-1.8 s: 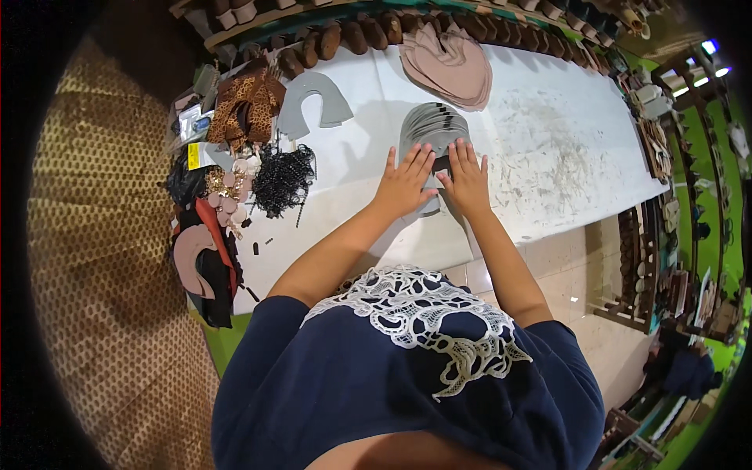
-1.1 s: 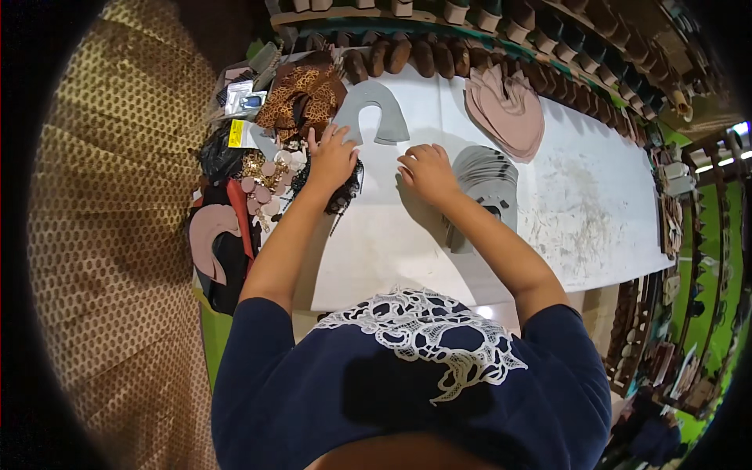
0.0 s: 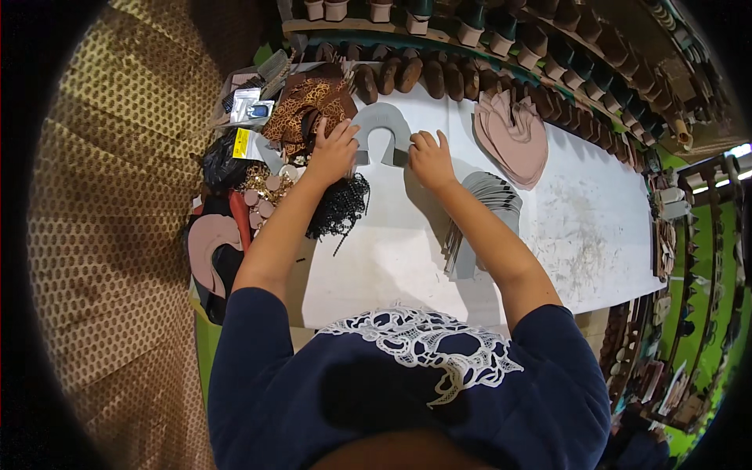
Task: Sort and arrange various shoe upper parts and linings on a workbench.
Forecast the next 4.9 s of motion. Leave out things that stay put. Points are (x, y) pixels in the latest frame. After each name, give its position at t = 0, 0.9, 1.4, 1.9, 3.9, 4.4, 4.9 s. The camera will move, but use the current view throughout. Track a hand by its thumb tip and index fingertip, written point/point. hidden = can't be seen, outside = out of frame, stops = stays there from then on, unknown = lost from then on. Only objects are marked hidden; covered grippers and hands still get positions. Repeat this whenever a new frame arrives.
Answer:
grey U-shaped shoe upper piece: (381, 115) (387, 230) (388, 227) (386, 230) (393, 228) stops
small black strip: hidden hidden hidden hidden (289, 246) (354, 249) (404, 241)
left hand: (353, 153)/(352, 148) (378, 280)/(372, 255) (385, 271)/(371, 242) (372, 288)/(367, 263) (284, 252)/(283, 247) (350, 256)/(347, 250) (381, 251)/(377, 232)
right hand: (412, 159)/(413, 153) (398, 280)/(399, 257) (391, 274)/(402, 243) (403, 268)/(410, 266) (295, 248)/(297, 243) (357, 254)/(355, 249) (409, 243)/(410, 240)

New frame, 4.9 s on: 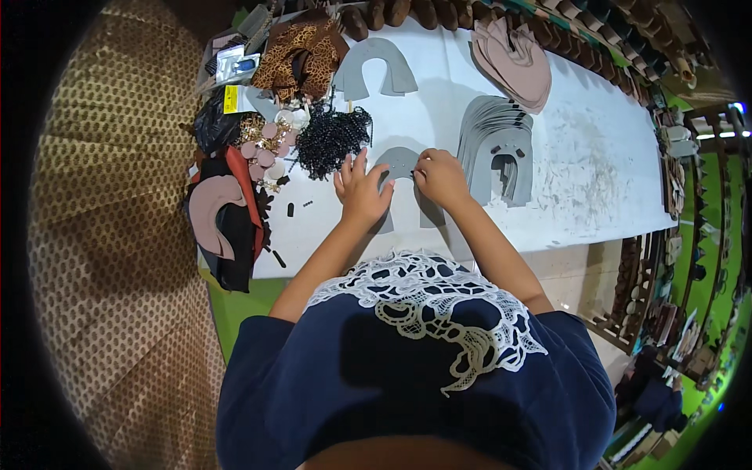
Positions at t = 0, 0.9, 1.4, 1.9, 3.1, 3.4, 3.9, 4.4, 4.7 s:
grey U-shaped shoe upper piece: (399, 160) (402, 159) (408, 161) (412, 164) stops
left hand: (390, 186)/(383, 167) (391, 173)/(380, 166) (399, 173)/(391, 165) (402, 174)/(396, 169) (402, 170)/(401, 167) (398, 169)/(398, 167) (398, 169)/(396, 168) stops
right hand: (418, 174)/(419, 171) (412, 182)/(411, 171) (411, 188)/(411, 172) (410, 188)/(411, 173) (422, 195)/(423, 182) stops

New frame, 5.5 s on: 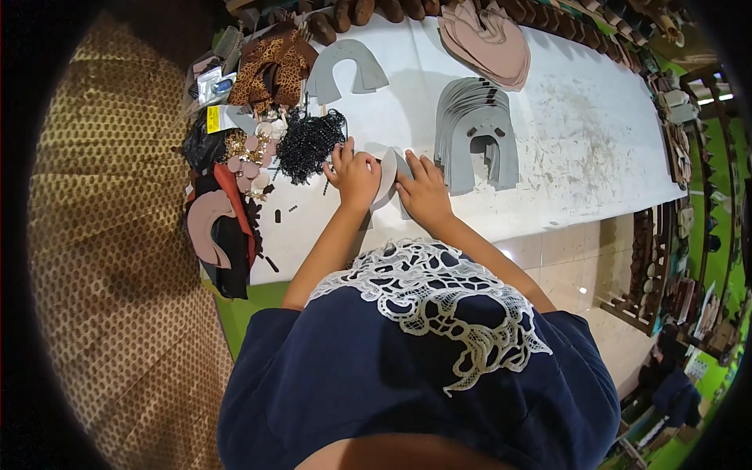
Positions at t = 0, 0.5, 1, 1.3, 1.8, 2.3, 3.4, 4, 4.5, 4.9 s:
grey U-shaped shoe upper piece: (389, 162) (385, 155) (380, 153) (376, 154) stops
small black strip: hidden hidden hidden hidden hidden hidden hidden hidden (297, 202) (343, 190)
left hand: (372, 163)/(370, 164) (381, 155)/(371, 159) (373, 163)/(364, 159) (370, 163)/(363, 146) (386, 181)/(381, 157) unknown
right hand: (400, 186)/(397, 170) (399, 185)/(395, 168) (399, 186)/(394, 167) (399, 186)/(394, 166) (398, 184)/(393, 164) (399, 205)/(406, 173) (313, 213)/(305, 200) (280, 203)/(279, 196) (301, 209)/(306, 203) (344, 202)/(348, 195)

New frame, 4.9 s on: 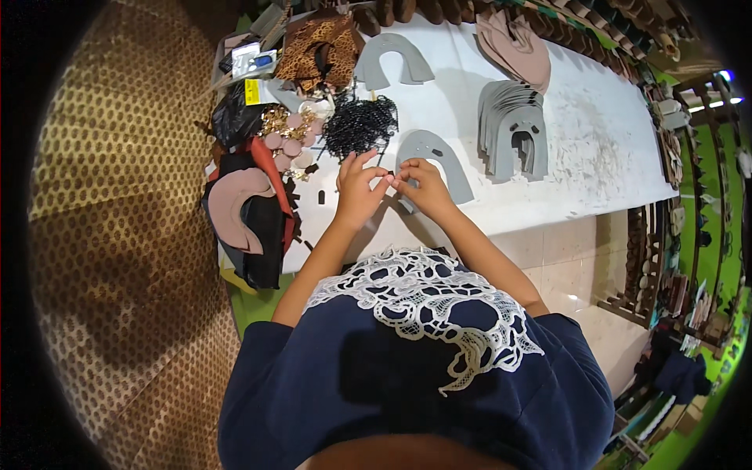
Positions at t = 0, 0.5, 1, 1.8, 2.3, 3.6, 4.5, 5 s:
small black strip: (391, 174) (406, 158) (407, 161) hidden hidden hidden (411, 159) (411, 158)
left hand: (389, 180)/(386, 176) (405, 162)/(400, 161) (406, 163)/(404, 159) (413, 179)/(412, 157) (421, 182)/(410, 156) (418, 187)/(399, 156) (418, 187)/(410, 162) (417, 187)/(410, 161)
right hand: (393, 186)/(396, 179) (431, 172)/(433, 163) (433, 160)/(433, 145) (411, 156)/(413, 146) (408, 153)/(411, 137) (418, 150)/(416, 153) (408, 139)/(414, 140) (416, 156)/(421, 141)

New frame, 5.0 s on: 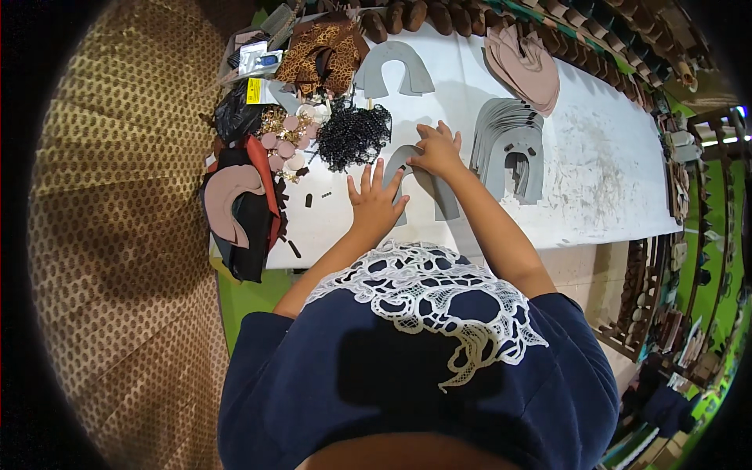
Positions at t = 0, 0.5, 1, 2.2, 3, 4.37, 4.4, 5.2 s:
grey U-shaped shoe upper piece: (409, 155) (415, 155) (414, 156) (412, 156) (414, 156) (411, 157) (411, 157) (528, 138)
small black strip: (426, 166) (426, 166) (426, 166) (426, 166) (426, 166) (424, 166) (425, 167) (536, 153)
small black strip: (402, 169) (400, 169) (400, 169) (399, 168) (400, 168) (398, 169) (398, 170) (512, 147)
left hand: (405, 198)/(401, 172) (404, 198)/(392, 169) (405, 198)/(391, 170) (399, 175)/(394, 172) (396, 174)/(393, 171) (388, 180)/(383, 172) (387, 179)/(382, 173) (492, 157)/(485, 153)
right hand: (408, 166)/(416, 152) (434, 153)/(430, 145) (428, 188)/(433, 173) (426, 186)/(427, 167) (426, 185)/(428, 167) (433, 175)/(436, 166) (433, 175)/(436, 168) (538, 162)/(542, 159)

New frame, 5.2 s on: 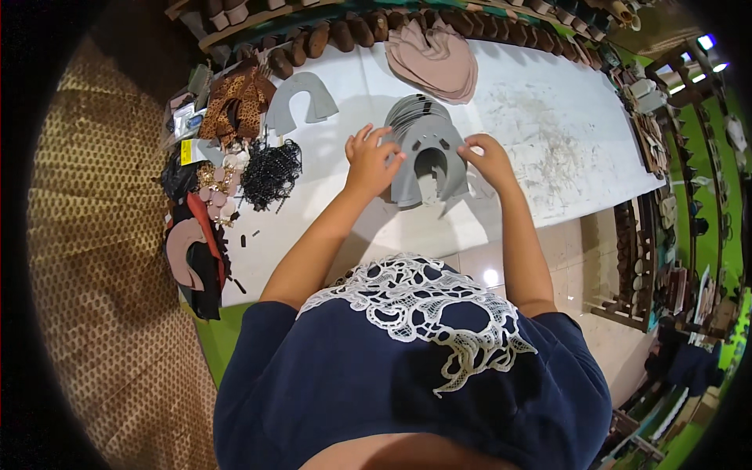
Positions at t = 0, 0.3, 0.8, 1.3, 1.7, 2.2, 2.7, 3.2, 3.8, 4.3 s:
grey U-shaped shoe upper piece: (301, 81) (301, 81) (301, 81) (301, 81) (301, 81) (296, 84) (303, 114) (324, 180) (329, 179) (319, 184)
left hand: (403, 162)/(397, 159) (403, 165)/(396, 139) (422, 174)/(420, 139) (386, 177)/(382, 148) (290, 145)/(287, 142) (289, 134)/(288, 129) (291, 146)/(289, 141) (325, 250)/(321, 239) (338, 210)/(321, 185) (317, 243)/(316, 233)
right hand: (458, 154)/(464, 149) (454, 152)/(464, 136) (425, 172)/(434, 141) (417, 163)/(417, 142) (348, 141)/(343, 133) (340, 117)/(337, 110) (350, 137)/(348, 131) (370, 236)/(368, 221) (342, 211)/(347, 181) (341, 211)/(353, 203)

